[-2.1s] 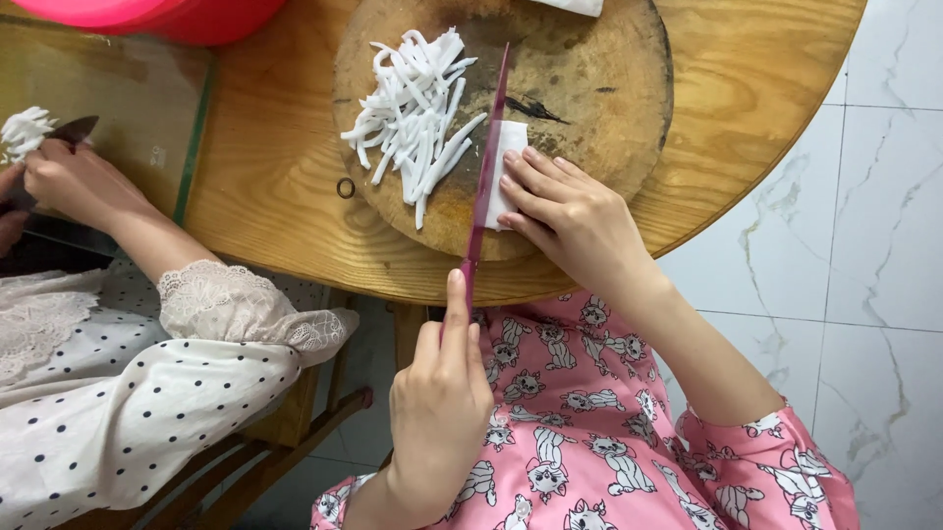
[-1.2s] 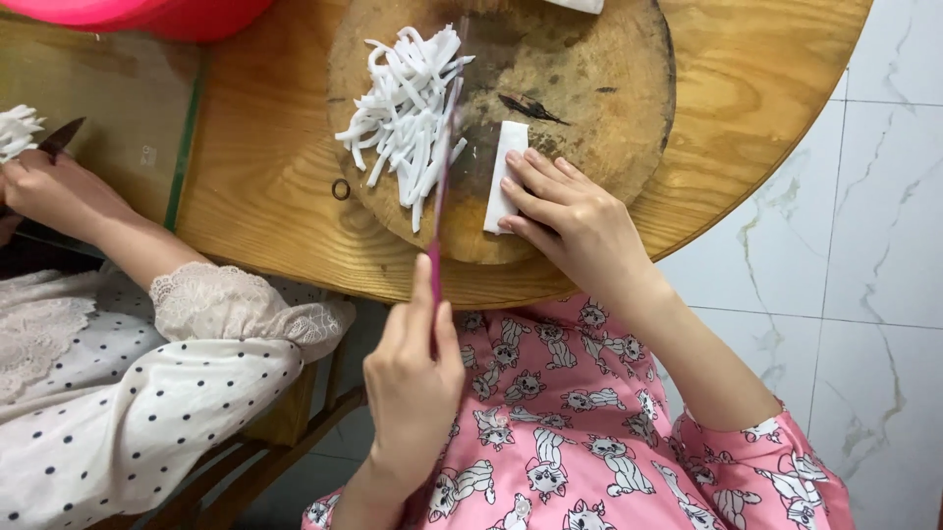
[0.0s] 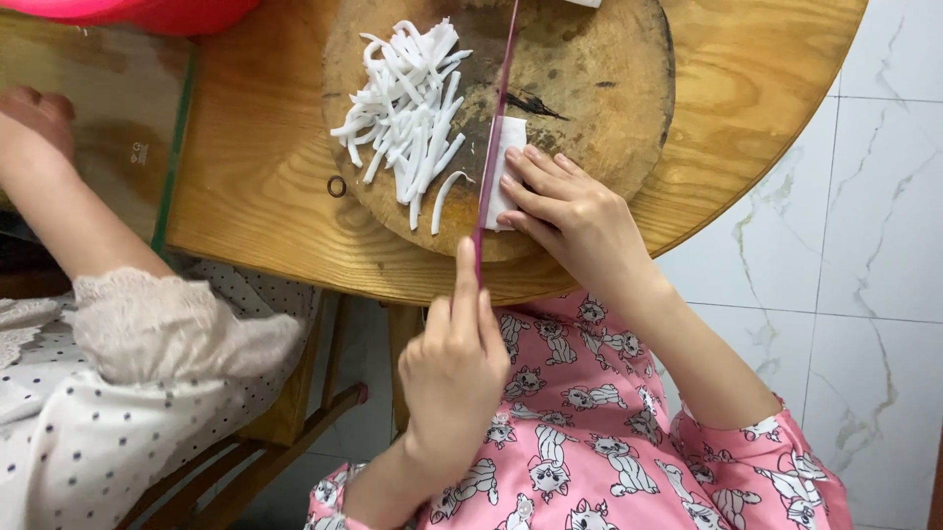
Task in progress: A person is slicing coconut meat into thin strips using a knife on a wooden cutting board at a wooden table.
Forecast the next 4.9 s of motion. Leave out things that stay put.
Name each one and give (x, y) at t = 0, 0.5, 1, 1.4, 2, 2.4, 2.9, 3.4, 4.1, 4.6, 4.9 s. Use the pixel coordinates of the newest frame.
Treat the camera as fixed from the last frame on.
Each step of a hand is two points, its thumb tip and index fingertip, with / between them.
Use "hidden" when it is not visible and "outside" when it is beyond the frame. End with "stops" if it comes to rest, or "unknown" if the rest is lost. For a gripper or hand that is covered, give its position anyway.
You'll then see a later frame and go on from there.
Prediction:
purple kitchen knife: (489, 169) (492, 205) (438, 153) (470, 172) (482, 189) (483, 189) (494, 190) (494, 187) (482, 177) (488, 182) (489, 169)
left hand: (484, 299)/(463, 247) (485, 346)/(480, 287) (427, 274)/(416, 214) (449, 307)/(430, 245) (465, 311)/(450, 254) (470, 314)/(453, 258) (497, 324)/(481, 271) (489, 318)/(475, 265) (466, 308)/(449, 252) (474, 310)/(455, 255) (491, 286)/(462, 231)

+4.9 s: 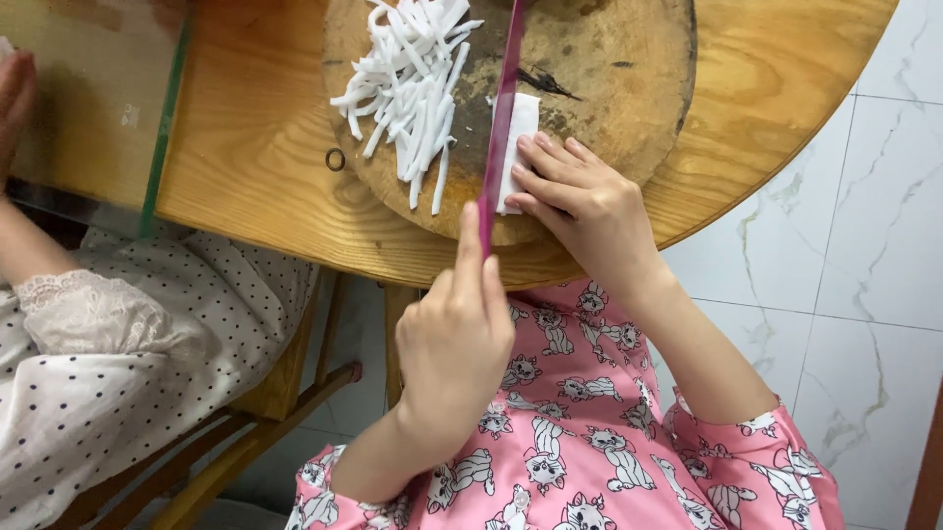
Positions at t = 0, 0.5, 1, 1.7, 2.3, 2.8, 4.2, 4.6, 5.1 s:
purple kitchen knife: (498, 147) (520, 140) (443, 132) (478, 167) (476, 171) (482, 155) (421, 150) (419, 153) (471, 180)
flat slab of coconut meat: (519, 153) (528, 154) (521, 156) (500, 158) stops
left hand: (494, 270)/(466, 212) (506, 278)/(503, 215) (437, 273)/(412, 215) (455, 297)/(439, 239) (459, 301)/(441, 242) (472, 292)/(450, 235) (403, 282)/(382, 218) (394, 271)/(382, 211) (443, 310)/(429, 246)
right hand: (513, 198)/(512, 172) (519, 199)/(516, 177) (517, 201)/(516, 176) (496, 203)/(495, 181) (498, 202)/(497, 183) (497, 203)/(495, 180) (496, 215)/(497, 179) (496, 216)/(497, 182) (497, 218)/(500, 186)

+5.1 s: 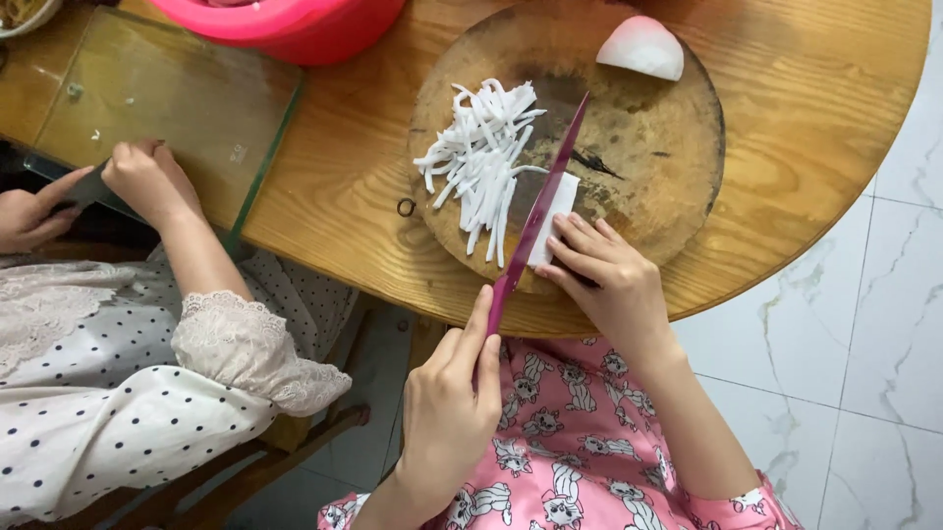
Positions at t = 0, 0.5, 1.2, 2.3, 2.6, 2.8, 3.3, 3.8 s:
purple kitchen knife: (529, 236) (536, 238) (547, 216) (490, 203) (469, 197) (497, 204) (541, 241) (547, 231)
left hand: (492, 344)/(486, 287) (522, 346)/(508, 291) (537, 327)/(526, 275) (441, 306)/(448, 260) (428, 290)/(436, 244) (473, 325)/(454, 271) (511, 347)/(502, 293) (529, 334)/(513, 284)

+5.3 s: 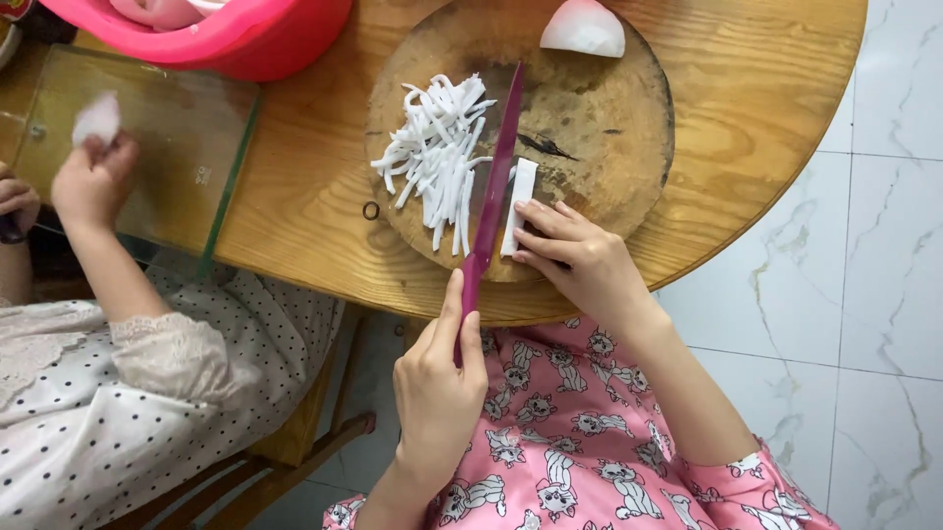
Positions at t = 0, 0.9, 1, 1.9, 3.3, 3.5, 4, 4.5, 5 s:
purple kitchen knife: (489, 213) (492, 223) (495, 225) (501, 235) (499, 216) (505, 218) (509, 210) (509, 219) (509, 227)
left hand: (473, 322)/(458, 274) (471, 335)/(455, 286) (477, 337)/(460, 288) (500, 345)/(482, 301) (477, 324)/(464, 277) (482, 325)/(468, 278) (499, 323)/(478, 278) (506, 329)/(488, 285) (501, 342)/(485, 299)

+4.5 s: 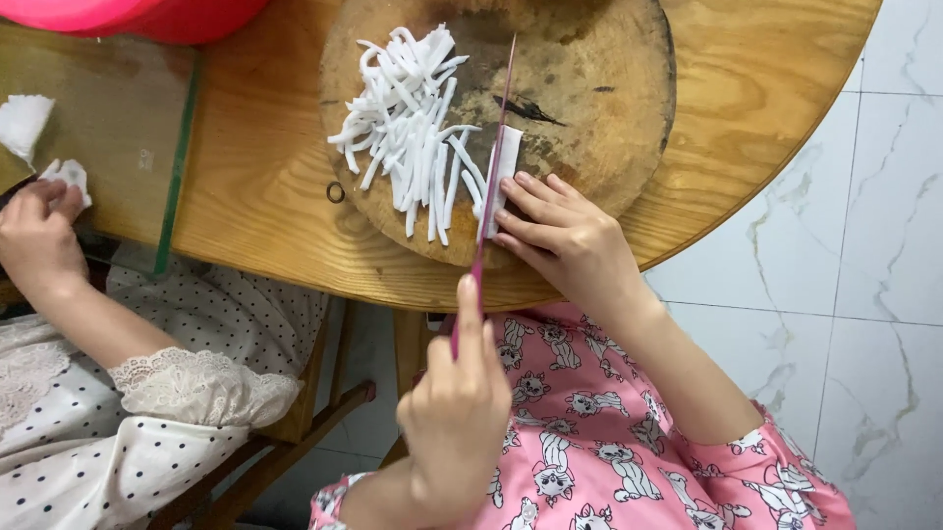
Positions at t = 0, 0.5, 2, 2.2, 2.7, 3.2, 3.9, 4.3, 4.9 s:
purple kitchen knife: (486, 203) (487, 212) (419, 185) (465, 222) (392, 185) (288, 178) (341, 312) (321, 365) (298, 324)
flat slab of coconut meat: (502, 183) (504, 183) (505, 183) (504, 185) (507, 185) (512, 179) (503, 185) (532, 193) (561, 188)
left hand: (490, 326)/(466, 281) (484, 340)/(464, 296) (399, 325)/(374, 269) (436, 341)/(423, 286) (353, 316)/(338, 262) (286, 337)/(265, 287) (293, 398)/(283, 356) (245, 437)/(243, 406) (234, 401)/(229, 359)
right hand: (499, 240)/(495, 219) (499, 239)/(494, 220) (502, 239)/(497, 213) (497, 243)/(494, 210) (483, 251)/(489, 222) (412, 284)/(420, 232) (510, 180)/(497, 146) (527, 193)/(525, 184) (559, 186)/(563, 177)

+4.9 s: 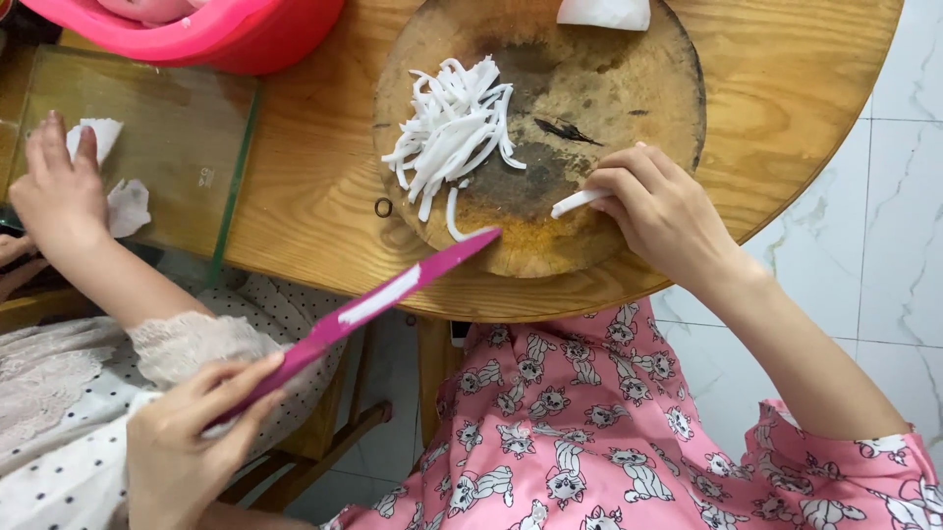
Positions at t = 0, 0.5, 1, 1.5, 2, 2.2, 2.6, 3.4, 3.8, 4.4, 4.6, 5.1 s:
purple kitchen knife: (342, 321) (387, 297) (405, 183) (419, 205) (439, 215) (451, 232) (427, 246) (487, 244) (493, 227) (501, 223) (484, 225) (491, 217)
flat slab of coconut meat: (592, 194) (604, 192) (595, 203) (526, 217) (516, 229) (509, 231) (506, 228) (507, 219) (507, 215) (511, 217) (513, 212) (510, 202)
left hand: (280, 393)/(279, 351) (316, 354)/(318, 318) (338, 246)/(336, 212) (382, 331)/(387, 295) (416, 352)/(409, 310) (421, 344)/(412, 299) (393, 316)/(390, 273) (460, 360)/(448, 313) (482, 345)/(462, 300) (491, 332)/(473, 287) (463, 325)/(447, 278) (470, 328)/(453, 281)
right hand: (592, 191)/(596, 183) (615, 191)/(612, 178) (596, 201)/(592, 190) (546, 210)/(537, 179) (554, 237)/(504, 231) (540, 247)/(499, 233) (495, 283)/(499, 236) (495, 268)/(503, 236) (495, 265)/(504, 235) (500, 263)/(502, 237) (500, 253)/(506, 229) (511, 249)/(507, 226)

